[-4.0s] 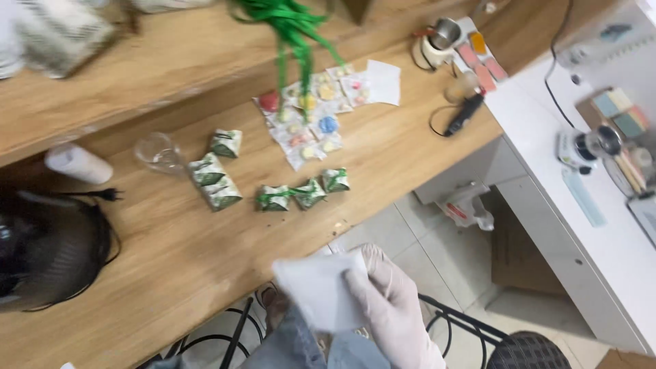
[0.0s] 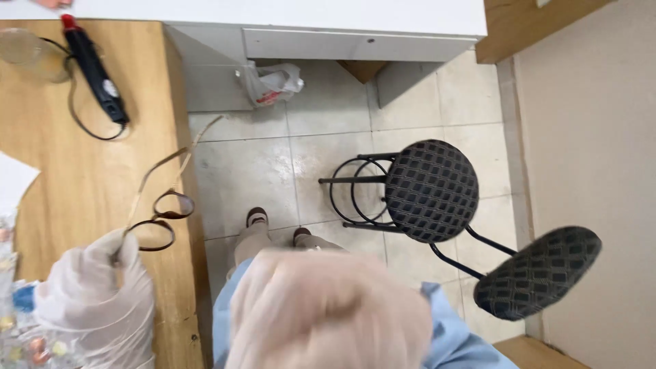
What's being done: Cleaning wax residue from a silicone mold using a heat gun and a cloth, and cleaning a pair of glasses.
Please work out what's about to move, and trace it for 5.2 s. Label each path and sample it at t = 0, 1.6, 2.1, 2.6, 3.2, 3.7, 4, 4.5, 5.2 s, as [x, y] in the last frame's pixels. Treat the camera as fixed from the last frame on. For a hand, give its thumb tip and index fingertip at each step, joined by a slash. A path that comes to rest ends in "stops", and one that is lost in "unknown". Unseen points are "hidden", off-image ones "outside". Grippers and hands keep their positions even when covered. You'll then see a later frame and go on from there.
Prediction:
folded white paper towel: hidden [389, 157] [393, 138] [320, 149] [297, 160] [317, 154] [418, 57] outside outside
creased white tissue sheet: [14, 182] [14, 182] [14, 182] [14, 182] outside [11, 170] [282, 40] outside outside
right hand: [305, 337]/[278, 309] [423, 125]/[407, 107] [420, 113]/[398, 99] [339, 116]/[323, 98] [308, 133]/[306, 131] [344, 134]/[342, 131] [435, 46]/[481, 15] outside outside

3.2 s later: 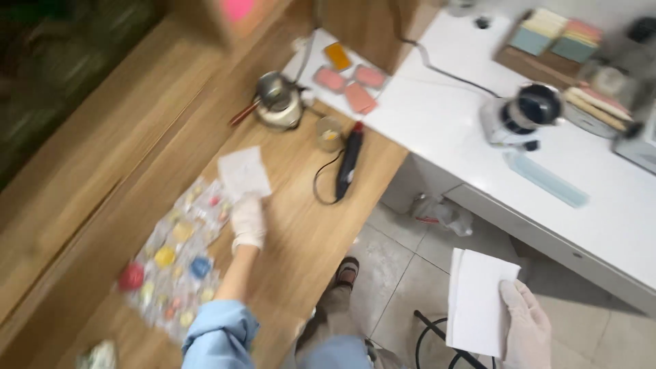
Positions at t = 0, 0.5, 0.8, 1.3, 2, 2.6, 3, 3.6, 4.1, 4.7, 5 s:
folded white paper towel: [480, 302] [495, 305] [641, 289] outside outside [633, 207] [627, 195] hidden hidden hidden hidden
creased white tissue sheet: [244, 173] [284, 189] [531, 213] outside outside [652, 203] [643, 191] hidden hidden hidden hidden
long pale blue silicone mold: [548, 179] [548, 179] [548, 179] [548, 179] [548, 179] [548, 179] [548, 179] [548, 179] [609, 163] [567, 159] [582, 148]
left hand: [251, 209]/[253, 208] [305, 217]/[311, 218] [514, 188]/[527, 199] outside/[648, 203] outside/[650, 198] [617, 197]/[629, 200] [626, 206]/[625, 193] [641, 217]/[633, 201] [593, 174]/[588, 169] [498, 185]/[497, 169] [496, 179]/[494, 176]
right hand: [505, 291]/[497, 284] [533, 307]/[524, 299] outside outside outside [651, 210]/[642, 202] [626, 198]/[627, 201] outside [601, 189]/[599, 187] [555, 209]/[561, 201] [574, 187]/[579, 187]

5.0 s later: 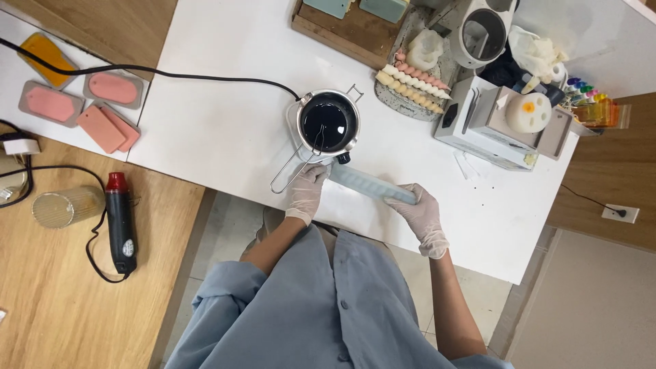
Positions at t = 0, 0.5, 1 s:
long pale blue silicone mold: [369, 184] [359, 174] [350, 167]
right hand: [384, 202]/[394, 194] [369, 192]/[376, 175] [353, 186]/[359, 167]

